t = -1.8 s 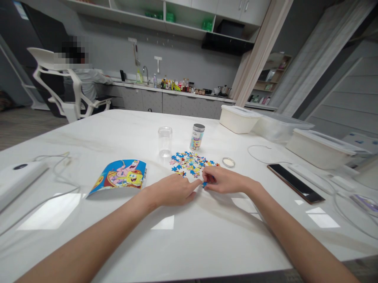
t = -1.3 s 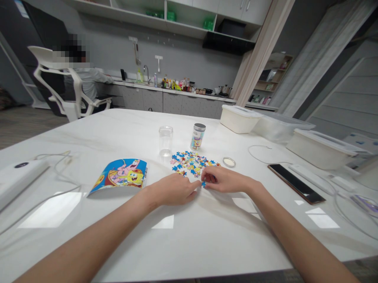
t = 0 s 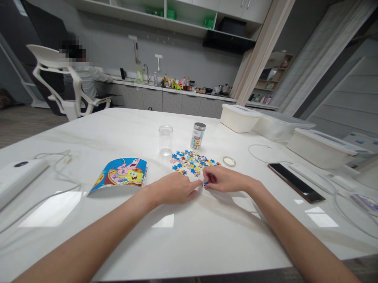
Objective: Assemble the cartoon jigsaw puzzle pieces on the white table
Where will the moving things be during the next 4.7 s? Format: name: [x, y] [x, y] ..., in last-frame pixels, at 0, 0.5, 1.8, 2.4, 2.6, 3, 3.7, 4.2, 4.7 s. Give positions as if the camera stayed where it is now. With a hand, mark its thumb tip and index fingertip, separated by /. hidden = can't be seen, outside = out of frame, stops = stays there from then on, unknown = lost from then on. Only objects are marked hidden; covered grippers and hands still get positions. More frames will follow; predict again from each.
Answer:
left hand: [193, 191]/[196, 186] [193, 191]/[196, 187] [186, 183]/[182, 184] [187, 185]/[194, 177] [193, 194]/[199, 192] [197, 194]/[196, 190] [172, 168]/[174, 165] [176, 175]/[178, 171] [176, 174]/[175, 170]
right hand: [207, 187]/[209, 183] [204, 185]/[204, 182] [227, 160]/[225, 164] [208, 161]/[204, 154] [202, 161]/[198, 153] [194, 162]/[189, 155] [199, 160]/[196, 158] stops

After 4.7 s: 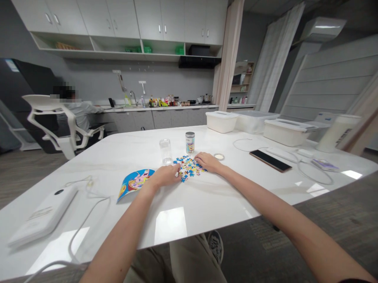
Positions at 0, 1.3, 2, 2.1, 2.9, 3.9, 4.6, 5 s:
yellow jigsaw piece with dark red markings: hidden [194, 183] [197, 183] [198, 183] [202, 189] stops
left hand: [180, 175]/[178, 172] [190, 181]/[194, 180] [193, 183]/[195, 184] [193, 183]/[195, 183] [199, 190]/[199, 189] [180, 174]/[177, 175] stops
right hand: [196, 159]/[195, 160] [205, 161]/[201, 162] [207, 166]/[204, 166] [206, 167]/[204, 167] [216, 159]/[210, 160] [196, 171]/[195, 168] [199, 171]/[197, 170] [200, 169]/[198, 171]

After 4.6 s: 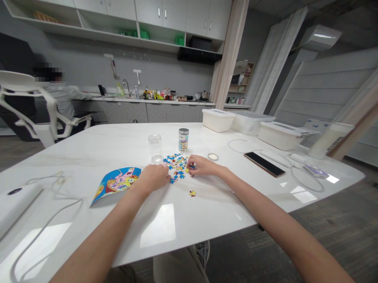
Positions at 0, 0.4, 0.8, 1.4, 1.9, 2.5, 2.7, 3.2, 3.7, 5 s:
left hand: [168, 175]/[164, 173] [168, 176]/[164, 173] [169, 177]/[167, 173] [181, 183]/[180, 178] [176, 181]/[176, 177] [177, 183]/[178, 179] [176, 182]/[178, 178] [178, 184]/[179, 180] [175, 180]/[174, 175] [176, 175]/[174, 172]
right hand: [191, 172]/[188, 170] [192, 170]/[190, 172] [191, 170]/[189, 172] [194, 173]/[189, 176] [194, 179]/[191, 181] [192, 181]/[190, 181] [192, 182]/[189, 181] [191, 184]/[194, 180] [198, 163]/[199, 166] [189, 161]/[185, 159]

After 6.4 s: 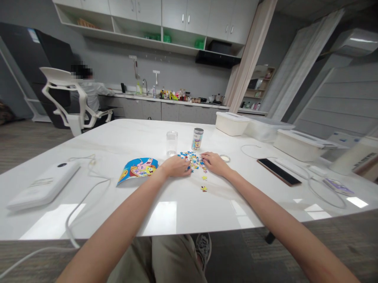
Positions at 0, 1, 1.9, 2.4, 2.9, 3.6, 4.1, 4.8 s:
left hand: [191, 169]/[186, 166] [197, 171]/[194, 166] [195, 172]/[196, 173] [196, 175]/[197, 173] [197, 177]/[200, 174] [199, 181]/[199, 179] [198, 181]/[199, 177] [201, 182]/[197, 182]
right hand: [204, 160]/[199, 157] [205, 170]/[201, 167] [207, 170]/[202, 170] [207, 180]/[207, 176] [205, 179]/[206, 176] [207, 178]/[207, 176] [205, 174]/[205, 176] [206, 176]/[206, 179]

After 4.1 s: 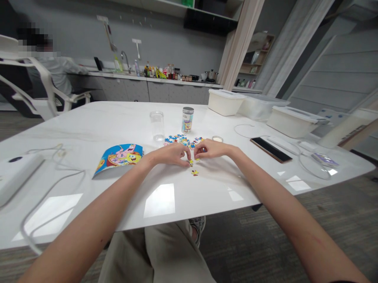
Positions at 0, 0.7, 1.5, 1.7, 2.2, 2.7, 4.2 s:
yellow jigsaw piece: [192, 163] [195, 163] [202, 168] [202, 171] [201, 172] [200, 171] hidden
left hand: [188, 165]/[189, 161] [191, 167]/[187, 167] [194, 174]/[195, 172] [193, 173]/[194, 172] [194, 174]/[195, 172] [195, 174]/[195, 173] [198, 170]/[197, 172]
right hand: [196, 158]/[196, 160] [196, 160]/[197, 163] [201, 166]/[203, 168] [201, 168]/[204, 170] [201, 168]/[204, 168] [203, 175]/[200, 170] [200, 168]/[200, 167]

